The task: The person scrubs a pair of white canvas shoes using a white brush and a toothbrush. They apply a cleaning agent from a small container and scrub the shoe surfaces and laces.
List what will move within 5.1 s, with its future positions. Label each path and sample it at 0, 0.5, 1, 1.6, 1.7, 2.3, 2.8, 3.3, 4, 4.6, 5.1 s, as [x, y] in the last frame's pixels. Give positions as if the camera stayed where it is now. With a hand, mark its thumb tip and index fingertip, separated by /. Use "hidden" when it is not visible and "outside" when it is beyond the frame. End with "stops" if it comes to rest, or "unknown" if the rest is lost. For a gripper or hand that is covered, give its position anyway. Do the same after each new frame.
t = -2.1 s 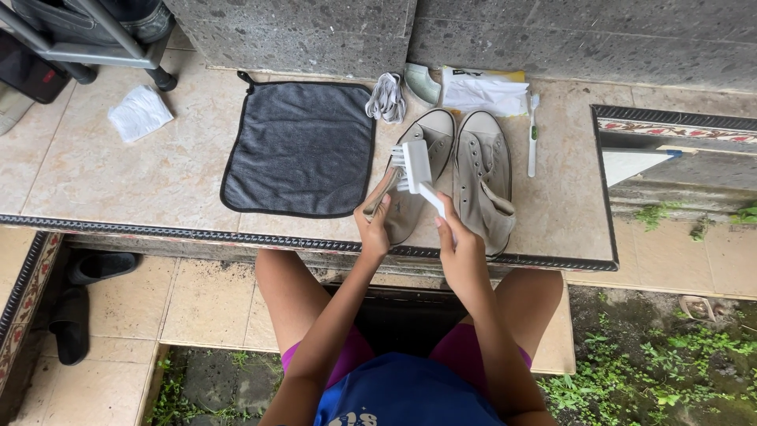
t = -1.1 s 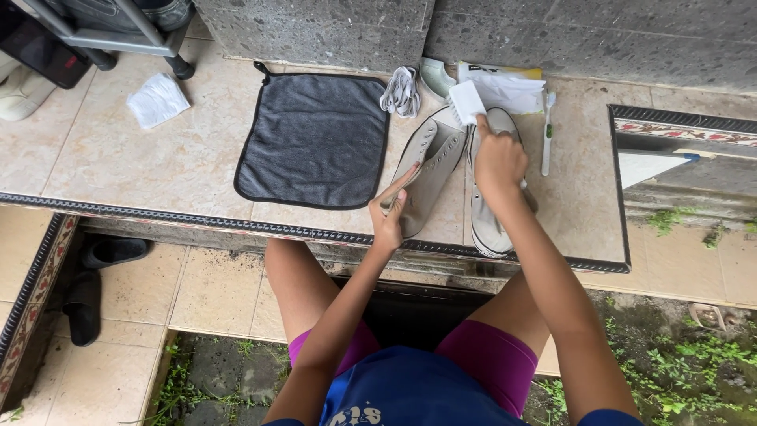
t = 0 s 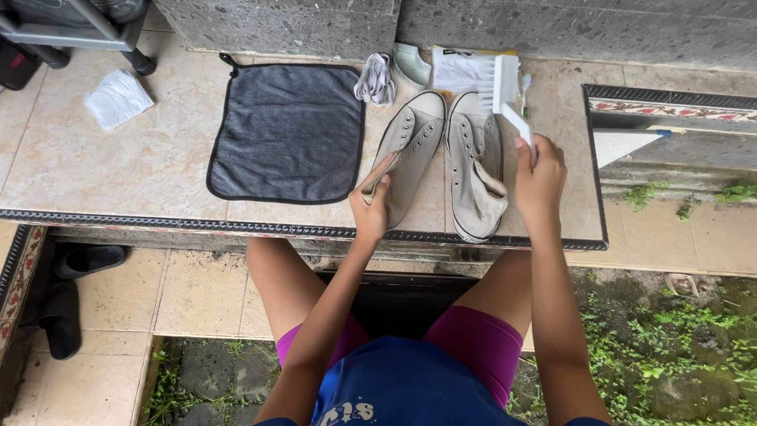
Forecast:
white scrub brush: [517, 121] [545, 126] [559, 133] [551, 117] [551, 117] [544, 120] stops
white and green toothbrush: [524, 109] [524, 109] [524, 109] [524, 109] [524, 109] [522, 107] [525, 113] [519, 91] [461, 99] [472, 130] [492, 115]
white canvas shoe with yellow patch: [407, 159] [405, 158] [407, 159] [405, 159] [405, 158] [403, 157] [404, 160] [407, 159] [403, 165] [380, 167] [375, 163]
left hand: [387, 178]/[393, 159] [391, 174]/[398, 154] [386, 171]/[393, 154] [386, 168]/[392, 154] [387, 168]/[393, 154] [375, 175]/[383, 165] [387, 180]/[393, 169] [407, 187]/[410, 171] [386, 192]/[389, 175] [367, 195]/[367, 179] [441, 231]/[433, 215]
right hand: [523, 141]/[527, 142] [544, 145]/[547, 143] [558, 147]/[557, 148] [544, 132]/[551, 130] [543, 133]/[553, 129] [508, 132]/[513, 122] [525, 137]/[529, 122] [528, 112]/[527, 95] [472, 110]/[468, 128] [454, 155]/[481, 162] [478, 155]/[494, 145]

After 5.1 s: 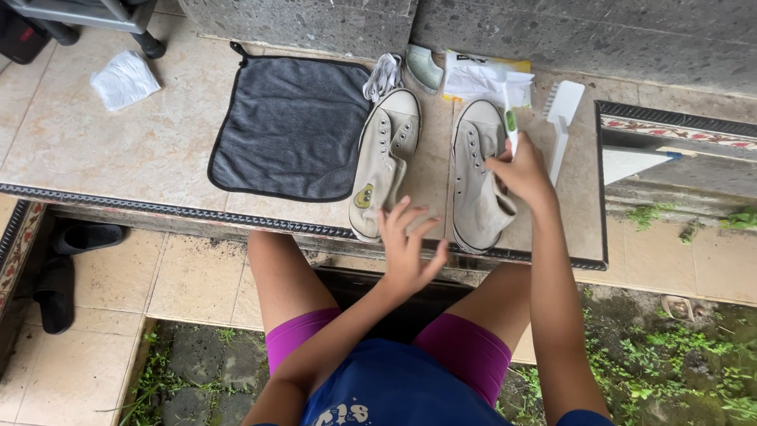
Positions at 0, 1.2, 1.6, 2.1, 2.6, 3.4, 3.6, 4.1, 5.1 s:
white and green toothbrush: [511, 122] [492, 120] [480, 91] [442, 65] [427, 72] [425, 73] [430, 66] [447, 60] [453, 59]
white canvas shoe: [480, 178] [460, 172] [457, 167] [451, 165] [446, 158] [446, 161] [447, 158] [452, 161] [458, 157]
left hand: [447, 236]/[440, 220] [417, 181]/[427, 178] [412, 184]/[421, 179] [409, 184]/[420, 180] [415, 175]/[428, 171] [411, 185]/[422, 183] [423, 175]/[434, 171] [413, 182]/[424, 173] [428, 168]/[439, 166]
right hand: [491, 161]/[507, 152] [469, 145]/[489, 150] [478, 96]/[475, 95] [451, 76]/[446, 62] [437, 84]/[430, 72] [435, 85]/[427, 75] [439, 83]/[434, 67] [457, 76]/[450, 56] [461, 76]/[456, 55]

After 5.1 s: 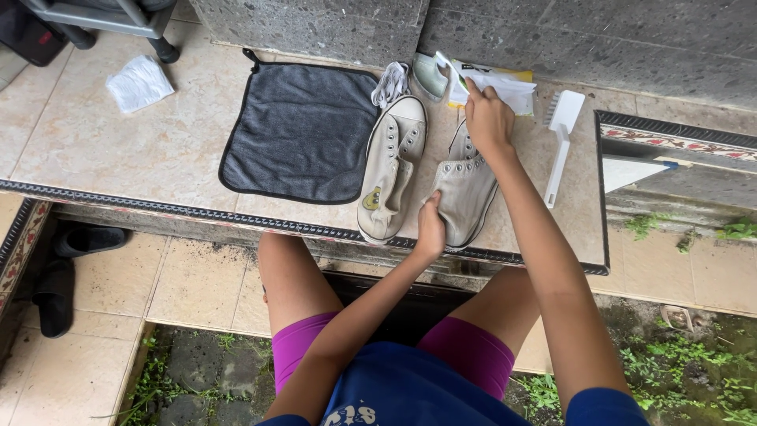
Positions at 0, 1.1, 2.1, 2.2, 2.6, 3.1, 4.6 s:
white and green toothbrush: [464, 84] [466, 97] [483, 229] [476, 226] [478, 202] [478, 226] [469, 244]
left hand: [439, 193]/[448, 190] [441, 187]/[450, 182] [426, 193]/[432, 187] [429, 192]/[436, 186] [426, 188]/[438, 180] [436, 190]/[453, 187] [450, 172]/[456, 182]
right hand: [472, 102]/[467, 80] [474, 109]/[469, 95] [486, 237]/[487, 224] [478, 233]/[478, 220] [481, 211]/[484, 205] [485, 237]/[485, 230] [469, 252]/[470, 250]

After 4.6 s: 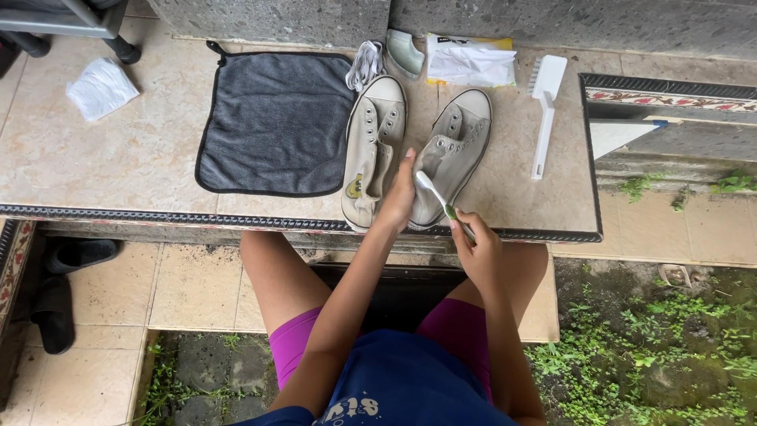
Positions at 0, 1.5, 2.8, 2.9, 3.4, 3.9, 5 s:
white and green toothbrush: [451, 212] [463, 189] [461, 205] [475, 195] [459, 216] [472, 202] [448, 215]
left hand: [421, 139]/[431, 151] [413, 160]/[421, 158] [415, 161]/[425, 164] [422, 159]/[431, 162] [413, 165]/[420, 165] [427, 161]/[437, 162] [417, 152]/[440, 159]
right hand: [452, 220]/[453, 218] [465, 198]/[465, 195] [468, 217]/[467, 211] [476, 206]/[477, 197] [463, 228]/[460, 216] [473, 214]/[474, 205] [446, 225]/[448, 220]

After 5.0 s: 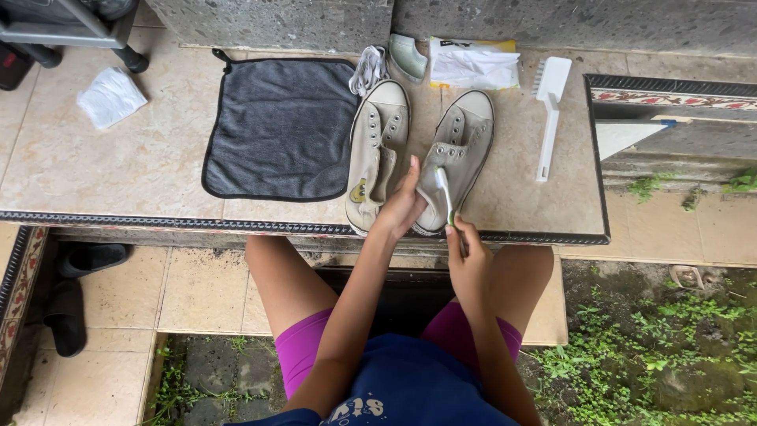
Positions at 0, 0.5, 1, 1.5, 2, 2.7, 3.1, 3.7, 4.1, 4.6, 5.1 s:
white and green toothbrush: [451, 217] [451, 212] [447, 218] [460, 201] [446, 229] [457, 195] [458, 197] [456, 204] [463, 201] [469, 204] [477, 205]
left hand: [418, 154]/[442, 160] [421, 154]/[443, 156] [417, 159]/[439, 161] [422, 157]/[442, 157] [415, 160]/[440, 157] [440, 185]/[449, 160] [431, 191]/[439, 168] [423, 177]/[431, 172] [415, 172]/[435, 169] [420, 176]/[437, 175] [418, 170]/[440, 168]
right hand: [448, 226]/[450, 222] [449, 221]/[451, 215] [444, 230]/[446, 225] [456, 215]/[458, 211] [443, 239]/[446, 234] [460, 208]/[457, 192] [462, 210]/[461, 194] [457, 219]/[455, 207] [469, 214]/[465, 206] [478, 221]/[470, 212] [487, 219]/[480, 211]

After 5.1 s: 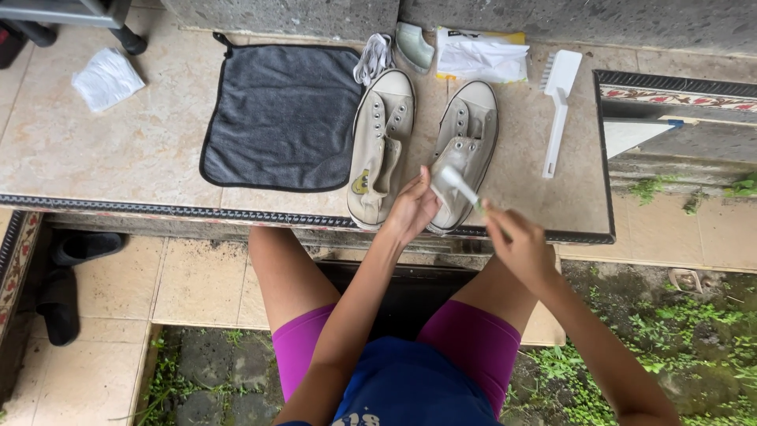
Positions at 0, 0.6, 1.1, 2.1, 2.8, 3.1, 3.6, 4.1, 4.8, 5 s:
white and green toothbrush: [480, 206] [482, 211] [487, 199] [473, 192] [464, 204] [464, 220] [462, 225] [465, 217] [470, 211] [469, 232]
left hand: [422, 169]/[444, 167] [420, 168]/[443, 166] [425, 169]/[448, 162] [433, 185]/[440, 170] [423, 178]/[441, 168] [423, 179]/[441, 173] [420, 180]/[437, 178] [416, 175]/[439, 170] [422, 172]/[443, 166] [426, 169]/[448, 160]
right hand: [489, 220]/[482, 212] [491, 225]/[486, 221] [494, 214]/[489, 208] [478, 204]/[473, 194] [468, 218]/[466, 207] [466, 234]/[466, 222] [463, 236]/[464, 225] [468, 230]/[467, 221] [470, 221]/[467, 213] [467, 242]/[469, 237]

